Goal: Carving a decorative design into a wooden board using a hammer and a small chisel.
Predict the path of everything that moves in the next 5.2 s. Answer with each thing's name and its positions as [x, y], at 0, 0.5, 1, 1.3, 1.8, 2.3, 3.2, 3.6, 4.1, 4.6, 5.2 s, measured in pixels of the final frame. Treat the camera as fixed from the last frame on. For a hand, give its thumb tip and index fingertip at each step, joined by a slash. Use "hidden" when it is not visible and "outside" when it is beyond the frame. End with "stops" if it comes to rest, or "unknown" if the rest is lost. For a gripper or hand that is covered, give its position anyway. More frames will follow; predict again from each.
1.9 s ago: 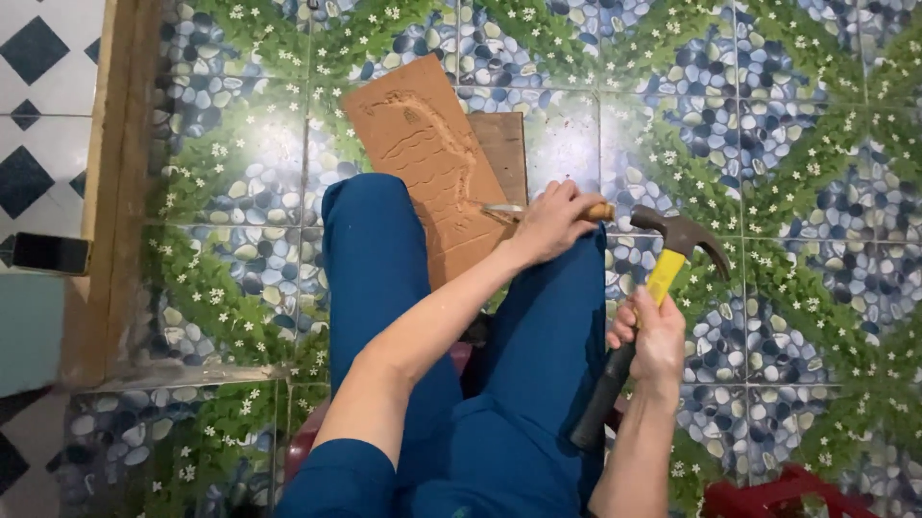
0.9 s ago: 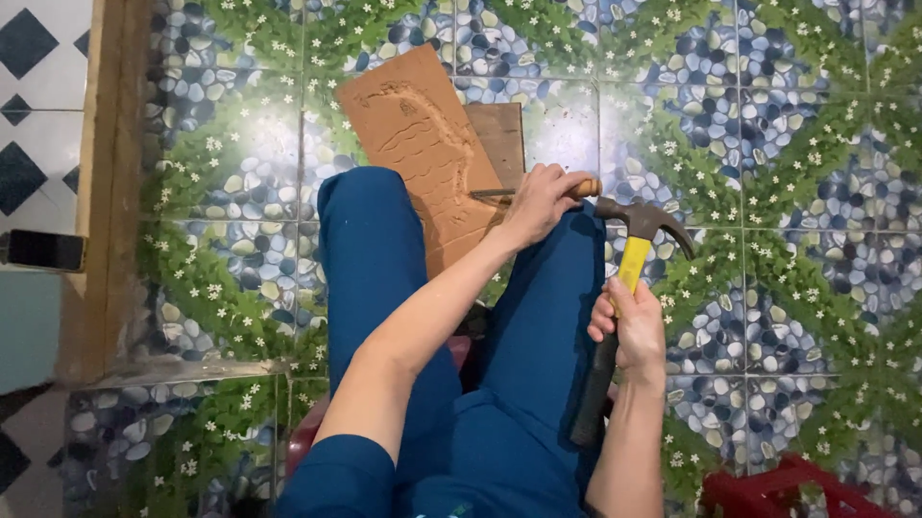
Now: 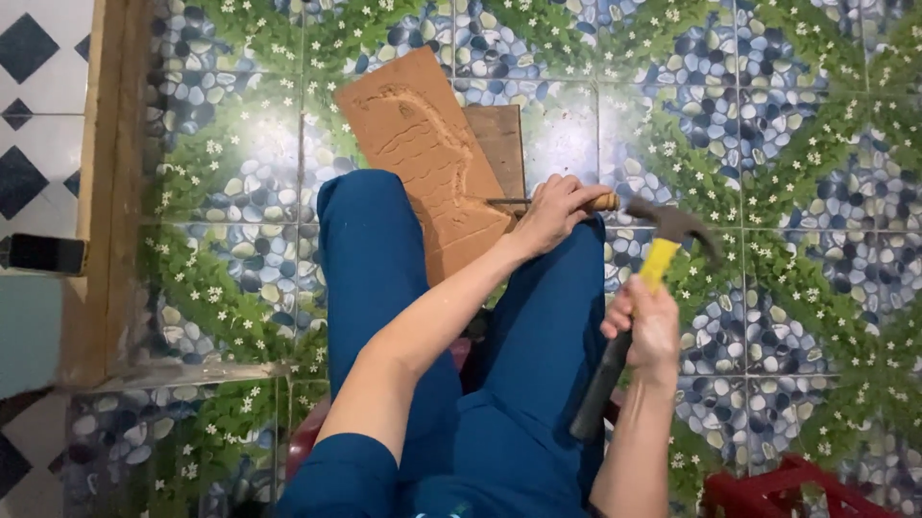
claw hammer with yellow and black handle: [643, 292] [645, 284] [653, 293] [646, 296] [632, 288] [644, 290] [629, 294] [626, 297] [624, 299] [639, 309] [650, 311]
small chisel with wooden handle: [552, 201] [545, 196] [555, 197] [550, 199] [549, 199] [548, 200] [547, 201] [544, 202] [542, 202] [551, 216] [564, 217]
left hand: [587, 214]/[608, 189] [589, 207]/[601, 181] [600, 209]/[607, 181] [598, 209]/[599, 187] [596, 208]/[594, 187] [595, 210]/[593, 189] [593, 209]/[593, 191] [589, 210]/[590, 191] [589, 213]/[589, 194] [587, 231]/[590, 205] [594, 234]/[605, 212]
right hand: [635, 275]/[631, 288] [638, 270]/[632, 283] [645, 281]/[638, 289] [637, 285]/[631, 292] [624, 274]/[619, 284] [637, 275]/[632, 285] [622, 279]/[618, 288] [619, 281]/[614, 289] [616, 283]/[610, 290] [629, 289]/[624, 299] [643, 295]/[636, 303]

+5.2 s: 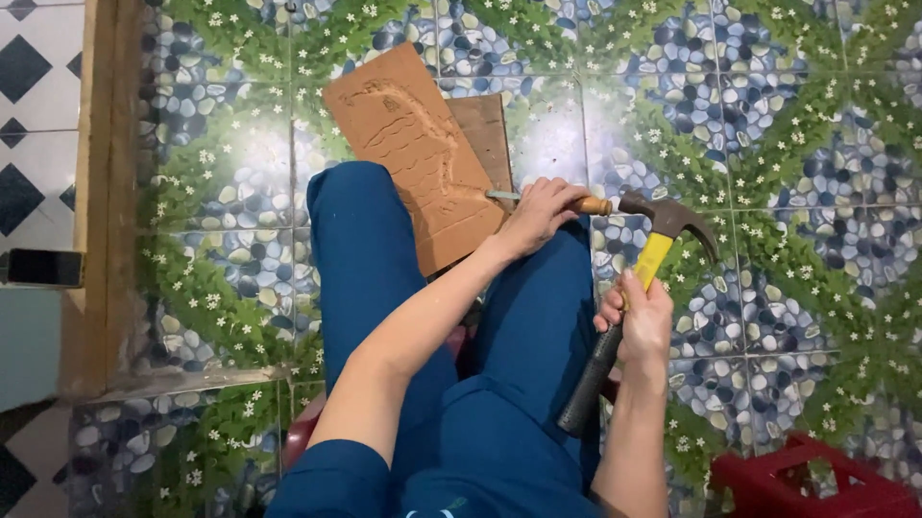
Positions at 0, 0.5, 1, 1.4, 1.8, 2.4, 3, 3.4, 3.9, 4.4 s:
claw hammer with yellow and black handle: [637, 285] [628, 286] [607, 290] [652, 301] [644, 302] [646, 300] [627, 297] stops
small chisel with wooden handle: [549, 200] [538, 197] [521, 192] [564, 217] [558, 212] [555, 211] [455, 189] [468, 231] [464, 234] [479, 235]
left hand: [578, 214]/[588, 192] [569, 212]/[577, 190] [555, 205]/[558, 182] [600, 234]/[614, 210] [596, 232]/[607, 207] [591, 231]/[603, 206] [469, 179]/[466, 150] [494, 226]/[471, 191] [486, 216]/[449, 189] [508, 224]/[482, 188]
right hand: [629, 270]/[622, 278] [620, 271]/[614, 279] [596, 273]/[592, 282] [643, 289]/[637, 296] [634, 290]/[628, 299] [637, 287]/[631, 295] [619, 286]/[613, 297] stops

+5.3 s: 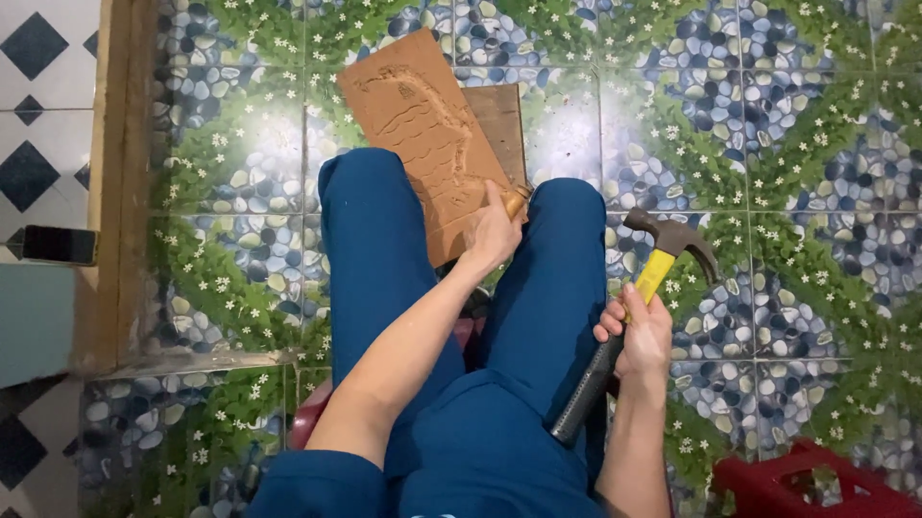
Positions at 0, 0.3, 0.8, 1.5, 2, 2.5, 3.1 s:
claw hammer with yellow and black handle: [640, 296] [646, 298] [679, 314] [676, 323] [650, 326] [654, 332] [649, 335]
small chisel with wooden handle: [491, 229] [510, 241] [567, 220] stops
left hand: [522, 216]/[489, 181] [538, 241]/[538, 212] [588, 241]/[612, 223] [603, 237]/[604, 227] [602, 244]/[605, 228] [603, 248]/[609, 232] [594, 240]/[600, 236]
right hand: [628, 284]/[627, 294] [637, 285]/[634, 296] [679, 302]/[666, 310] [671, 313]/[660, 318] [645, 314]/[638, 321] [647, 320]/[640, 325] [635, 321]/[634, 333]

